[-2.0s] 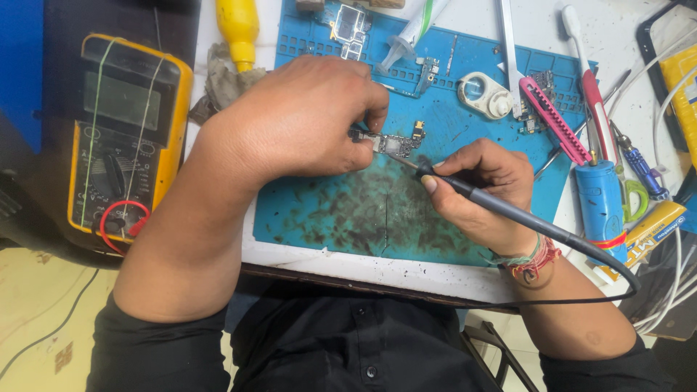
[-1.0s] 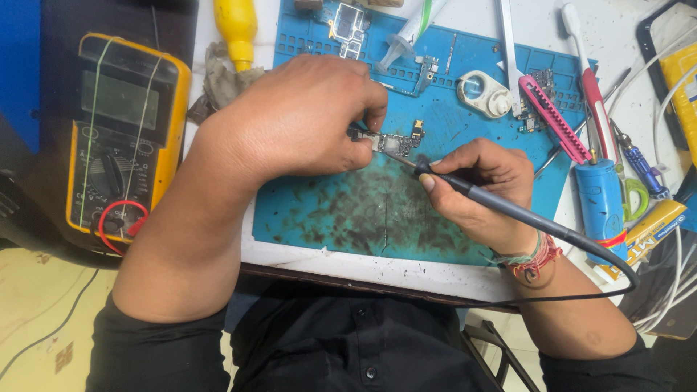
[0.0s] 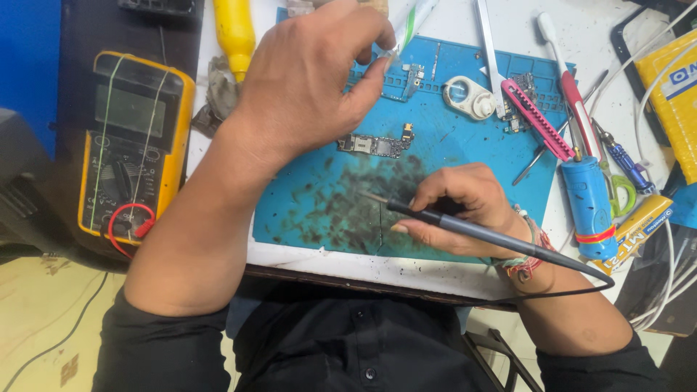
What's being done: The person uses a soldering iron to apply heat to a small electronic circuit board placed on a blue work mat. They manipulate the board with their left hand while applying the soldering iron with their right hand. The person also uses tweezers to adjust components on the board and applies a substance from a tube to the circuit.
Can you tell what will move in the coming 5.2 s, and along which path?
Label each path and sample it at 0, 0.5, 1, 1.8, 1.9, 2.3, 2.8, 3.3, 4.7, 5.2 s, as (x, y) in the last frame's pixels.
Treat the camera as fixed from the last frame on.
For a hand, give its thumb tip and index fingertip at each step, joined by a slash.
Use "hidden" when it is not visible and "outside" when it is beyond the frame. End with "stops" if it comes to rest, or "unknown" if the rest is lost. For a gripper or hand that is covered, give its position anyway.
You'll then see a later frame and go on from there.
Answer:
grey and black soldering iron: (470, 230) (452, 222) (404, 219) stops
white and green syringe tube: (411, 22) (413, 24) (423, 45) (436, 54) (423, 42) (404, 15) (432, 19) (468, 109) (417, 72) (416, 72)
metal tweezers: (489, 49) (489, 49) (491, 51) (527, 46) (541, 69) (553, 89) (540, 134) (540, 129) (555, 164) (553, 163)
left hand: (381, 62)/(378, 47) (382, 72)/(393, 46) (372, 79)/(398, 51) (394, 81)/(382, 57) (388, 73)/(374, 61) (387, 41)/(385, 34) (392, 48)/(406, 58) (424, 131)/(456, 90) (381, 29)/(385, 63) (380, 29)/(386, 60)
right hand: (399, 229)/(416, 209) (422, 230)/(413, 189) (486, 112)/(504, 99) (531, 88)/(536, 79) (537, 86)/(545, 87) (559, 108)/(574, 110) (529, 120)/(530, 124) (510, 128)/(521, 109) (541, 155)/(549, 126) (536, 161)/(542, 137)

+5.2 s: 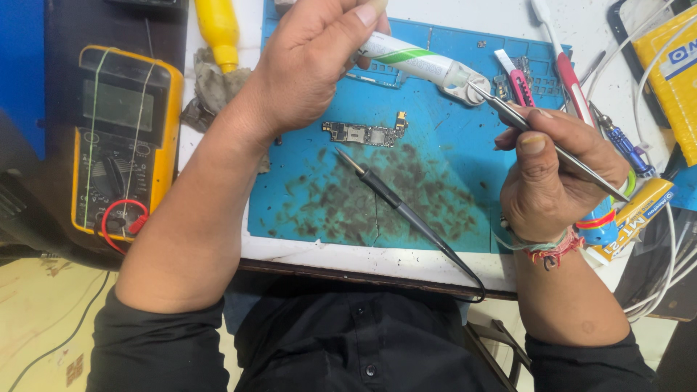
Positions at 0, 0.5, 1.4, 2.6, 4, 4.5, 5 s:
white and green syringe tube: (407, 57) (428, 11) (463, 17) stops
metal tweezers: (550, 143) (570, 133) (448, 164) (455, 154) (479, 149) stops
left hand: (367, 11)/(376, 45) (383, 24)/(397, 4) (347, 135)/(349, 116) stops
right hand: (534, 143)/(539, 118) (558, 131)/(561, 109) (421, 164)/(427, 158) (429, 155)/(436, 146) (451, 143)/(461, 144) (451, 143)/(460, 146) (447, 148)/(457, 149)

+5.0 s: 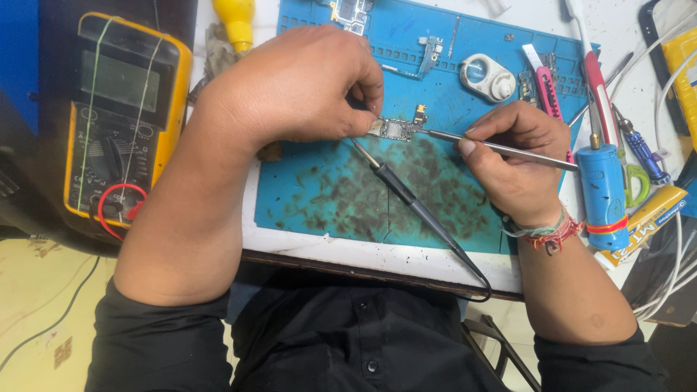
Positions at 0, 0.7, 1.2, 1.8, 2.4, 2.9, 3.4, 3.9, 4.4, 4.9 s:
grey and black soldering iron: (415, 204) (415, 204) (415, 204) (415, 204) (415, 204) (415, 204) (415, 204) (415, 204) (415, 204) (430, 213)
metal tweezers: (499, 149) (493, 154) (494, 152) (495, 151) (494, 153) (496, 151) (467, 158) (468, 158) (535, 32) (535, 32)
right hand: (467, 142)/(476, 145) (459, 150)/(469, 147) (462, 145)/(473, 149) (462, 144)/(473, 143) (461, 145)/(471, 146) (463, 145)/(473, 148) (439, 158)/(447, 153) (441, 159)/(446, 153) (527, 87)/(563, 57) (404, 221)/(420, 201)

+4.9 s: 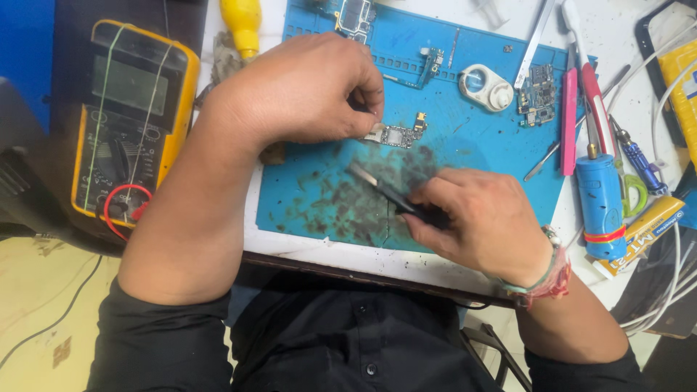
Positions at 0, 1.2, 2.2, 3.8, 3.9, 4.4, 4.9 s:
grey and black soldering iron: (433, 218) (497, 182) (496, 191) stops
right hand: (407, 225)/(423, 206) (462, 148)/(473, 127) (430, 171)/(441, 162) stops

